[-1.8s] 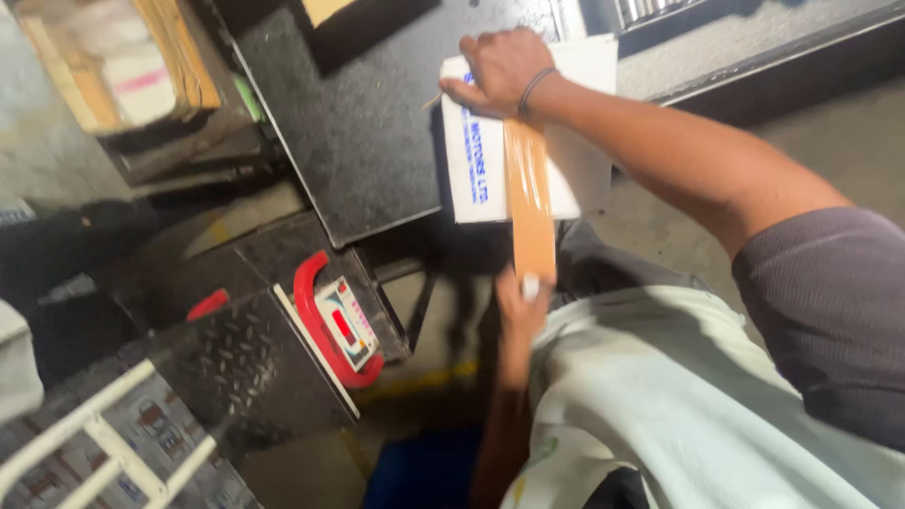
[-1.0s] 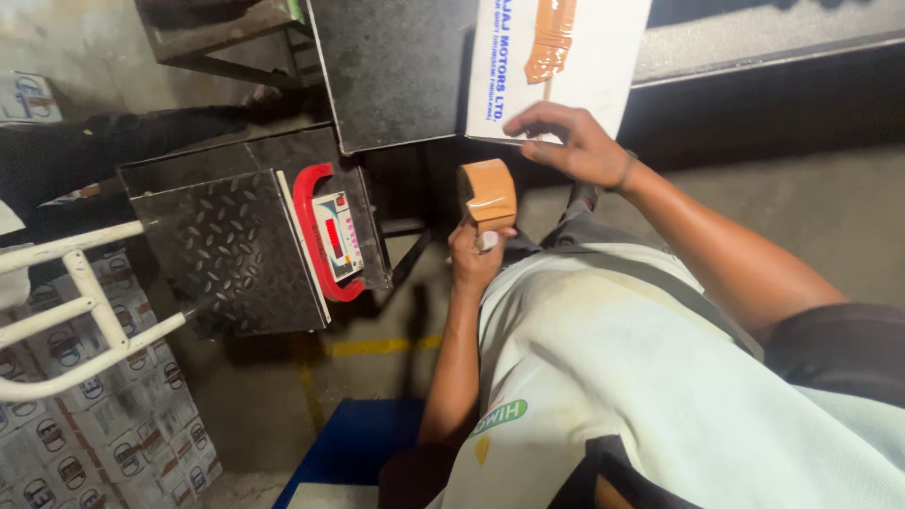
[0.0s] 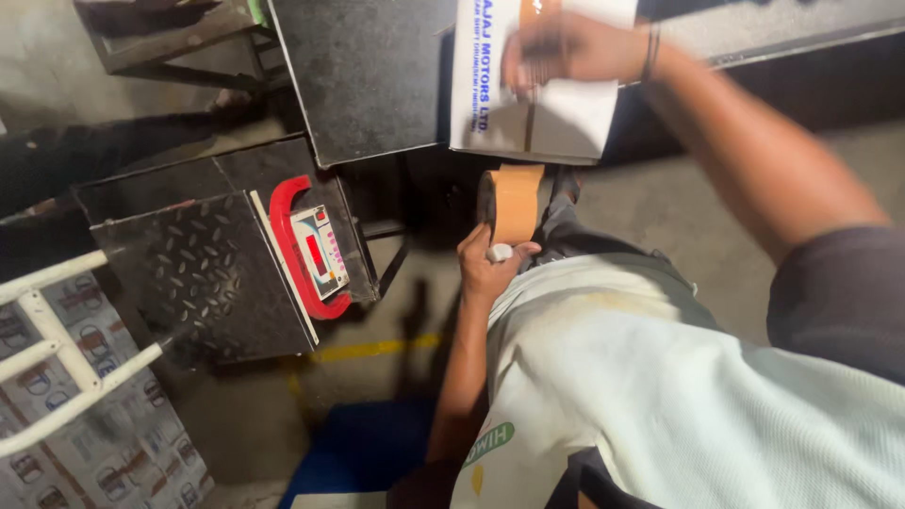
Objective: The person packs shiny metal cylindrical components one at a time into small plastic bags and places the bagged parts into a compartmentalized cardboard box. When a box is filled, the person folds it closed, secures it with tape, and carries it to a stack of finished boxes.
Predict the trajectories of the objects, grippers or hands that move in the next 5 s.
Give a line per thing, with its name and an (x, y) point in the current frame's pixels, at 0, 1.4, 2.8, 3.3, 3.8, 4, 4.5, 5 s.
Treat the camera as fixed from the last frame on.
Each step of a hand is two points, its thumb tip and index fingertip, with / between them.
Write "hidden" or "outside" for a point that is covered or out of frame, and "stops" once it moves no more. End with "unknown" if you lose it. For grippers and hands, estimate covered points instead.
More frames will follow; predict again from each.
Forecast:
white printed carton: (537, 82) (541, 73) (544, 65) (570, 79) (274, 260) (231, 266) (205, 271) (289, 260)
brown tape roll: (511, 204) (505, 176) (346, 125) stops
bundle of small plastic bags: (499, 253) hidden (482, 166) hidden hidden hidden (230, 343) (354, 296)
left hand: (540, 246)/(515, 229) (530, 158)/(511, 157) (482, 143)/(478, 132) (535, 178)/(523, 161) (345, 301)/(317, 309) (309, 312)/(302, 317) (219, 327)/(222, 323) (351, 278)/(350, 270)
right hand: (536, 59)/(531, 68) (475, 34)/outside (470, 75)/(458, 54) outside (192, 150)/(196, 156) (148, 162)/(188, 162) (103, 156)/(124, 176) (164, 244)/(192, 256)

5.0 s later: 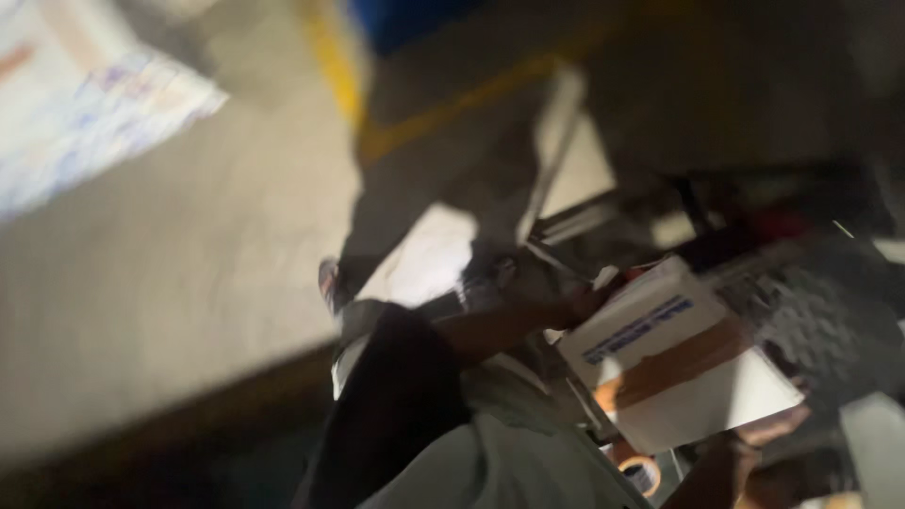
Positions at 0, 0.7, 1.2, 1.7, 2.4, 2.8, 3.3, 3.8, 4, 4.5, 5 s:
white printed carton: (679, 365) (220, 325) (78, 282) outside hidden hidden hidden hidden hidden hidden hidden
bundle of small plastic bags: (605, 277) (231, 387) hidden hidden (371, 215) (400, 182) (547, 370) outside outside outside outside
left hand: (611, 312)/(610, 307) (231, 363)/(239, 355) (184, 289)/(188, 303) (70, 105)/(74, 116) (353, 233)/(358, 225) (388, 201)/(390, 197) (546, 394)/(547, 384) outside outside outside outside
right hand: (808, 381)/(781, 347) (125, 257)/(138, 279) outside outside (153, 267)/(155, 259) (295, 405)/(289, 392) outside outside outside outside outside

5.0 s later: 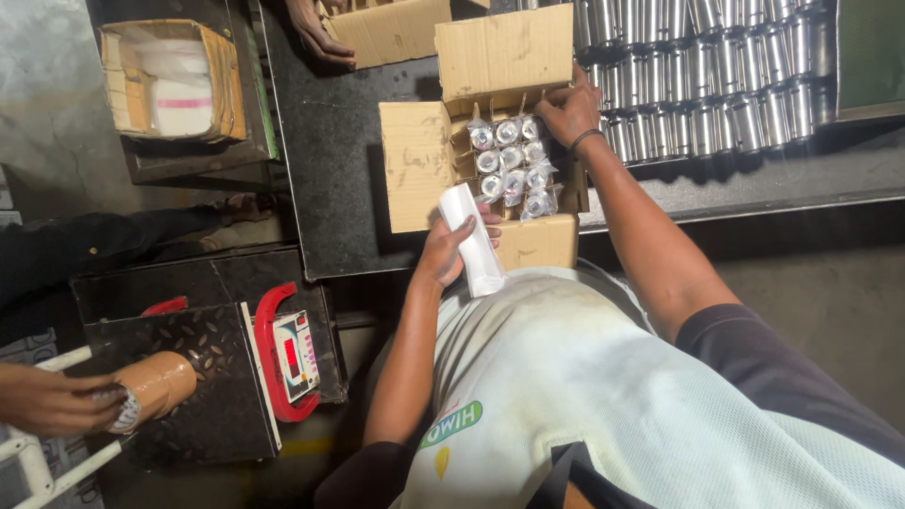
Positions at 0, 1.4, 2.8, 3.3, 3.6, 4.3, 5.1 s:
bundle of small plastic bags: (470, 240) (487, 198) (479, 246) (467, 251) (471, 243) (477, 214) (508, 243)
shiny metal cylinder: hidden (606, 140) (509, 206) (499, 214) (513, 204) hidden hidden
shiny metal cylinder: hidden hidden hidden hidden hidden (592, 152) (535, 192)
left hand: (474, 217)/(480, 202) (510, 191)/(501, 197) (497, 233)/(476, 199) (491, 233)/(478, 193) (484, 214)/(474, 195) (516, 205)/(507, 209) (508, 207)/(512, 199)
right hand: (535, 101)/(540, 95) (591, 116)/(621, 98) (508, 224)/(509, 202) (493, 224)/(506, 202) (509, 211)/(516, 198) (579, 164)/(585, 127) (538, 203)/(528, 187)

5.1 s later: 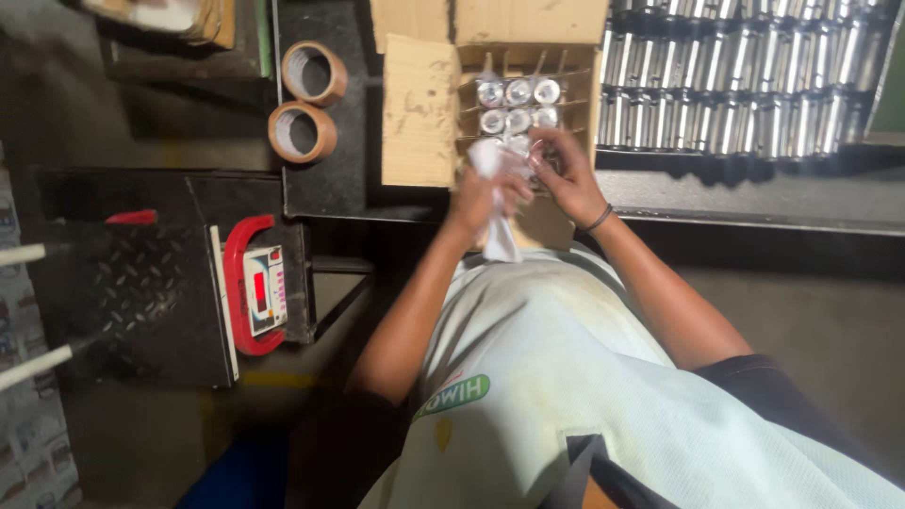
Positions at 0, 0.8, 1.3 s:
bundle of small plastic bags: (496, 205) (449, 196) (516, 192)
left hand: (504, 166)/(509, 159) (447, 166)/(449, 155) (541, 162)/(536, 157)
right hand: (535, 167)/(528, 150) (471, 163)/(472, 146) (534, 189)/(527, 143)

